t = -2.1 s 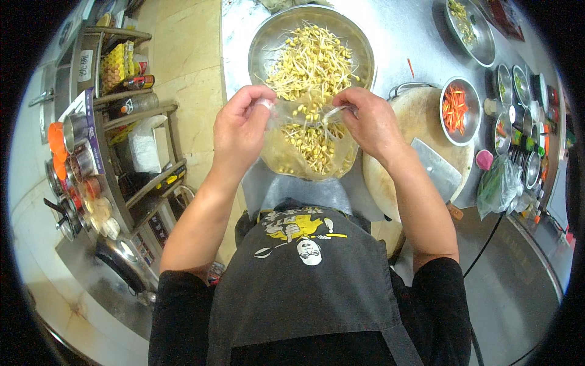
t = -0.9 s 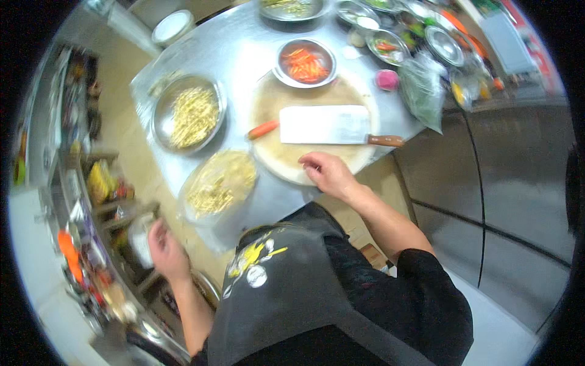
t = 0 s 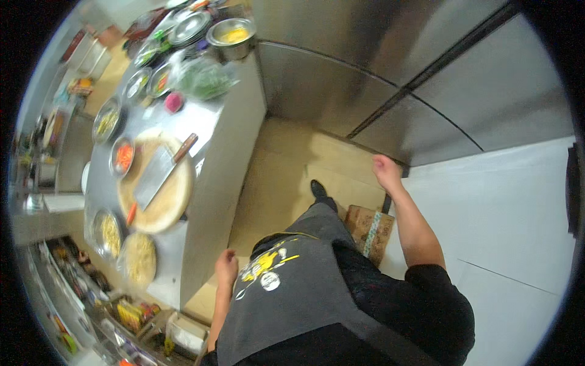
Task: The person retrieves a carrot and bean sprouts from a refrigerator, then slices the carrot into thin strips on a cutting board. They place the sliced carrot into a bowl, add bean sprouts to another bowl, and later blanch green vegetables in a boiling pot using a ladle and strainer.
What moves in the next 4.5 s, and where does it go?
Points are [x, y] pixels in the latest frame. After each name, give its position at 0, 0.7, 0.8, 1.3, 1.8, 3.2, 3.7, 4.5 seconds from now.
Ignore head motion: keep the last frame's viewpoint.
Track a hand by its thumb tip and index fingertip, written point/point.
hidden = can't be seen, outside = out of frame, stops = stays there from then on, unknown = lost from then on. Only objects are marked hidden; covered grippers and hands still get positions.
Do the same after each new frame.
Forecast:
stainless steel refrigerator door: [320, 91] [320, 91] [328, 103] [259, 119] [266, 94] stops
bagged green cabbage: hidden hidden hidden hidden hidden [323, 38] [307, 33] [327, 38]
left hand: [233, 257]/[233, 252] [282, 163]/[280, 158] [299, 149]/[297, 144] [254, 153]/[232, 141] [278, 137]/[275, 120] [315, 28]/[312, 20] [285, 24]/[290, 20] [301, 26]/[302, 23]
right hand: [374, 165]/[375, 158] [386, 106]/[393, 104] [379, 124]/[388, 116] [364, 205]/[363, 203] [366, 138]/[364, 133] [392, 101]/[391, 96] stops

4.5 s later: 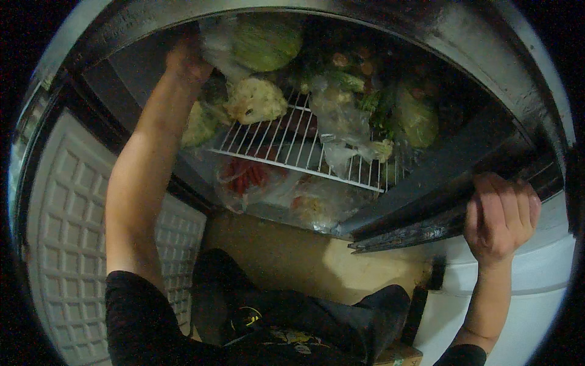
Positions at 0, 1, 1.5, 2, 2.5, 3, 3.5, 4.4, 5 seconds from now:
stainless steel refrigerator door: [78, 238] [78, 238] [78, 238] [78, 238] [78, 238] [78, 238] [78, 238] [56, 307] hidden
bagged green cabbage: [261, 43] [292, 38] [295, 46] [285, 52] [285, 52] hidden hidden hidden hidden
clear plastic bag for leafy greens: hidden hidden hidden hidden [178, 78] [159, 146] outside hidden hidden
bunch of leafy greens: hidden hidden hidden hidden [182, 85] [169, 166] outside hidden hidden
left hand: [195, 30]/[202, 24] [292, 49]/[288, 33] [287, 53]/[277, 39] [234, 37]/[222, 28] [164, 67]/[174, 64] [140, 200]/[159, 177] outside unknown
right hand: [479, 195]/[480, 178] [479, 195]/[481, 180] [480, 195]/[480, 176] [477, 194]/[480, 178] [480, 190]/[480, 175] [472, 197]/[472, 190] outside unknown

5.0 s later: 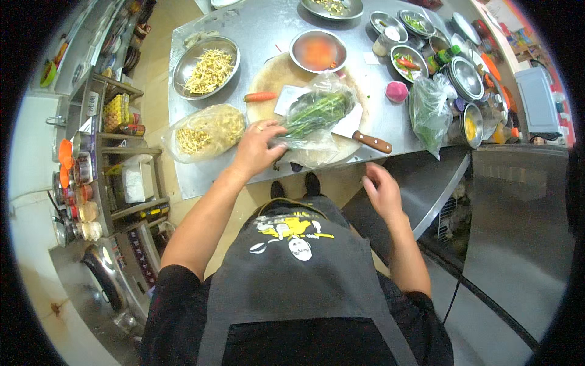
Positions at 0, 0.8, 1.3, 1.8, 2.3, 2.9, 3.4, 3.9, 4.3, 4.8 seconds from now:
stainless steel refrigerator door: [420, 192] [447, 201] stops
clear plastic bag for leafy greens: [314, 117] [321, 99] [309, 107] [289, 109] [272, 94] [277, 116] [289, 100] [295, 89] [294, 91] [373, 55]
bunch of leafy greens: [313, 114] [323, 101] [325, 99] [315, 101] [289, 91] [318, 122] [325, 112] [332, 100] [322, 100] [305, 129]
left hand: [283, 142]/[280, 127] [279, 142]/[278, 138] [311, 124]/[304, 101] [294, 113]/[286, 100] [272, 102]/[268, 90] [313, 101]/[312, 85] [320, 97]/[309, 65] [328, 104]/[319, 70] [321, 99]/[310, 69] [303, 133]/[310, 108]
right hand: [365, 182]/[370, 169] [281, 125]/[281, 106] [355, 90]/[354, 69] [336, 83]/[332, 76] [334, 66]/[319, 67] [321, 83]/[311, 85] [337, 80]/[336, 67] [341, 88]/[336, 79] [364, 75]/[358, 73] [434, 64]/[431, 63]

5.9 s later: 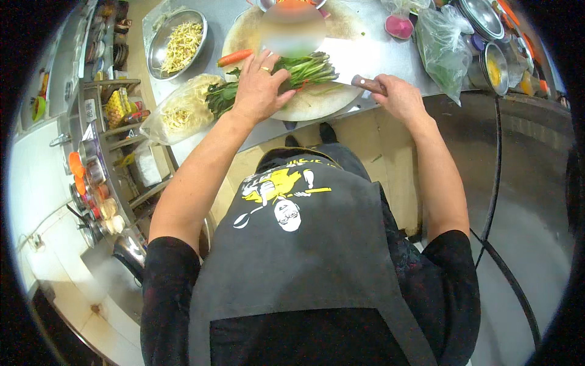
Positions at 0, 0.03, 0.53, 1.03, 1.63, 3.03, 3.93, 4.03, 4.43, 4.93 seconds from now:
bunch of leafy greens: [272, 81] [272, 81] [259, 78] [254, 83] [253, 81] [255, 85] [237, 80] stops
cleaver with wooden handle: [343, 62] [341, 62] [366, 64] [379, 102] [359, 130] [307, 54] [397, 84] [397, 82] [353, 95] [325, 55]
handful of green stem trimmings: hidden hidden hidden hidden hidden [325, 51] [332, 62] [333, 73] [338, 67] [294, 39]
red vegetable tie: [294, 91] [294, 91] hidden hidden [354, 51] [354, 51] [354, 51] [354, 51] hidden hidden
left hand: [287, 88]/[284, 69] [288, 88]/[286, 72] [270, 96]/[271, 89] [288, 91]/[285, 90] [304, 54]/[299, 41] [293, 78]/[293, 62] [329, 50]/[319, 29] [340, 52]/[327, 33] [350, 66]/[332, 43] [281, 20]/[292, 12]
right hand: [377, 96]/[379, 85] [379, 95]/[381, 84] [418, 128]/[425, 120] [411, 182]/[410, 186] [388, 215]/[389, 214] [360, 99]/[366, 121] [426, 137]/[418, 150] [424, 133]/[416, 146] [387, 130]/[375, 149] [371, 172]/[379, 163]

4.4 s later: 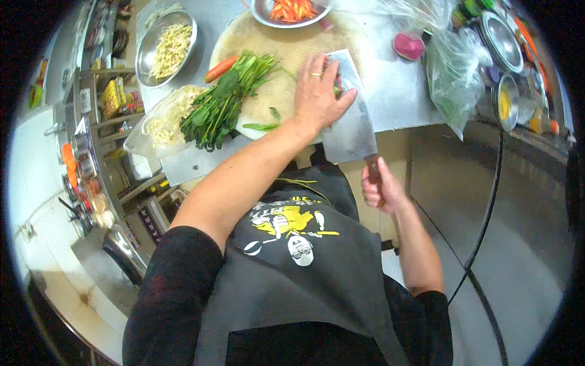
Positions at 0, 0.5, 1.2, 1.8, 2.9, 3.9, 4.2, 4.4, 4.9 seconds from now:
cleaver with wooden handle: [350, 119] [335, 82] [354, 64] [354, 60] [354, 60] [354, 60] [354, 60] [354, 60] hidden
handful of green stem trimmings: [336, 90] [290, 56] [179, 155] [254, 168] [188, 212] [95, 157] [85, 116] [78, 94] [76, 51]
red vegetable tie: hidden hidden [169, 136] [258, 152] [178, 197] [94, 143] [88, 100] [81, 84] [79, 45]
single dark green leaf: hidden hidden hidden hidden [250, 83] [101, 97] [79, 118] [79, 101] [76, 54]
left hand: [350, 89]/[333, 61] [278, 31]/[292, 23] [158, 147]/[165, 133] [244, 152]/[252, 150] [177, 201]/[178, 199] [91, 148]/[91, 146] [83, 107]/[84, 103] [78, 89]/[76, 86] [76, 49]/[75, 47]
right hand: [381, 158]/[366, 177] [353, 221]/[364, 210] [365, 133]/[374, 114] [277, 126]/[268, 115] [252, 90]/[262, 78] [98, 102]/[94, 90] [74, 122]/[70, 118] [67, 94]/[65, 90] [116, 39]/[120, 38]

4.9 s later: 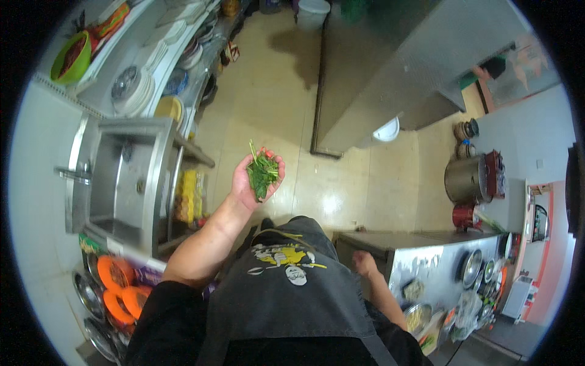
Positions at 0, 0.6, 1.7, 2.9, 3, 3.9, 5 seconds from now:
handful of green stem trimmings: [264, 170] [227, 26] outside hidden hidden hidden hidden
red vegetable tie: [267, 153] [229, 20] hidden hidden hidden hidden hidden
single dark green leaf: [259, 181] [223, 29] outside hidden hidden hidden hidden
left hand: [256, 153]/[265, 154] [222, 21]/[226, 19] outside [302, 3]/[301, 5] [305, 8]/[305, 9] [299, 146]/[299, 149] outside
right hand: [354, 258]/[354, 258] [290, 49]/[290, 50] outside [223, 17]/[221, 19] [229, 24]/[227, 26] [204, 87]/[206, 86] [263, 352]/[264, 350]

